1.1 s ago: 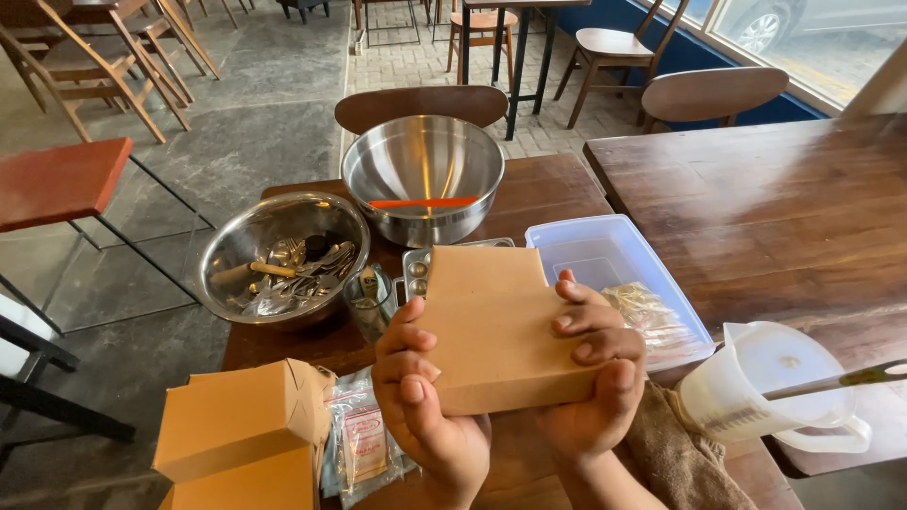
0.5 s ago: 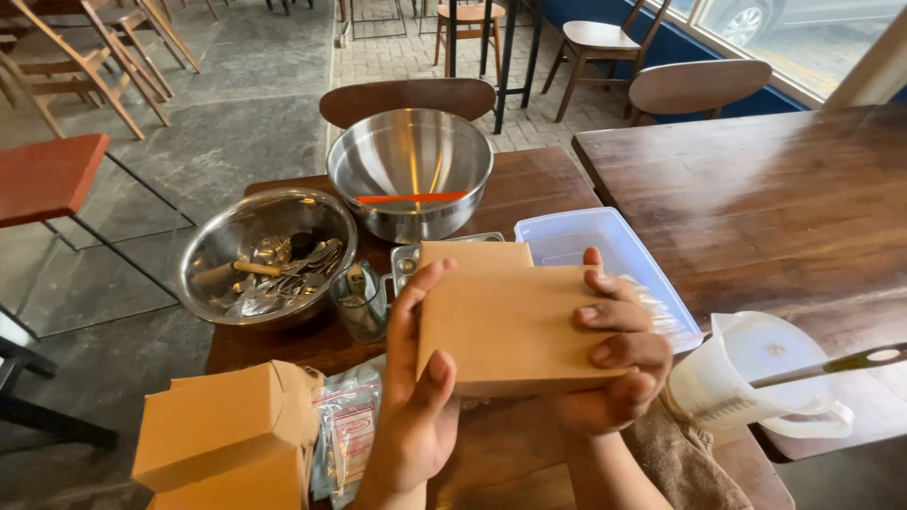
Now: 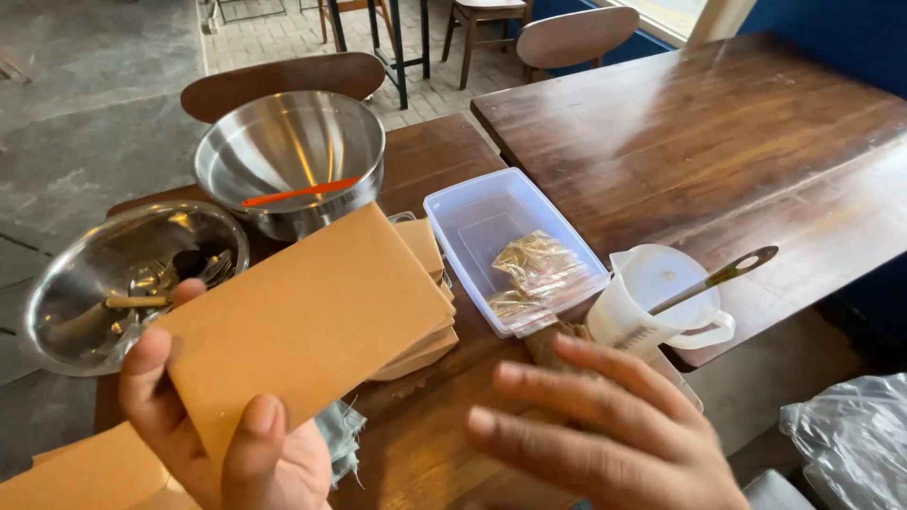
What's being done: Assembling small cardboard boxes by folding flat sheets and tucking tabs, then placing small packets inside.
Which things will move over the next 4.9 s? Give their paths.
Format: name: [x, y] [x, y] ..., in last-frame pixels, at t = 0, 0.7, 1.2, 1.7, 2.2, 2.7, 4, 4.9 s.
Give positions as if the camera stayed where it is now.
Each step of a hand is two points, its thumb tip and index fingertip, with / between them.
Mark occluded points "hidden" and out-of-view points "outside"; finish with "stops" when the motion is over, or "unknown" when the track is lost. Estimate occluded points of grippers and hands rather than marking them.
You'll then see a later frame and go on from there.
brown cardboard box: [305, 326] [356, 351] [523, 315] [511, 201] [477, 207] [485, 217] stops
brown cardboard box: [421, 248] [421, 248] [421, 248] [421, 248] [421, 248] [421, 248] [482, 179] [486, 196]
brown cardboard box: hidden hidden [387, 313] [387, 313] [387, 313] [387, 313] [387, 313] [369, 320]
left hand: [262, 410]/[153, 340] [320, 418]/[219, 348] [511, 403]/[412, 306] [512, 231]/[465, 222] [483, 208]/[441, 222] [500, 212]/[461, 232] [470, 207]/[452, 202] [345, 327]/[289, 320]
right hand: outside/[497, 493] outside [597, 305]/[579, 243] [558, 199]/[552, 203] [503, 200]/[513, 200] [506, 191]/[520, 190] [509, 180]/[523, 179] [425, 286]/[422, 270]

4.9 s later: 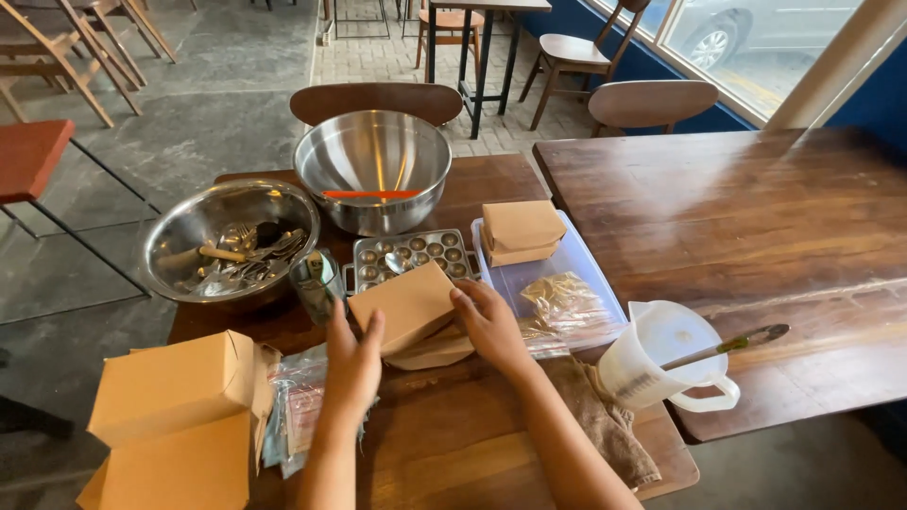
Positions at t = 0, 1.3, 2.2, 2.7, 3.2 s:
brown cardboard box: [404, 306] [531, 196] stops
brown cardboard box: [429, 344] [429, 344] [490, 226] [538, 171] [535, 178]
left hand: [385, 303]/[341, 291] [487, 230]/[471, 224] [456, 247]/[444, 230] [512, 185]/[498, 188] [483, 227]/[475, 218]
right hand: [457, 291]/[457, 278] [561, 218]/[577, 205] [518, 250]/[536, 231] [561, 188]/[585, 180] [558, 214]/[584, 199]

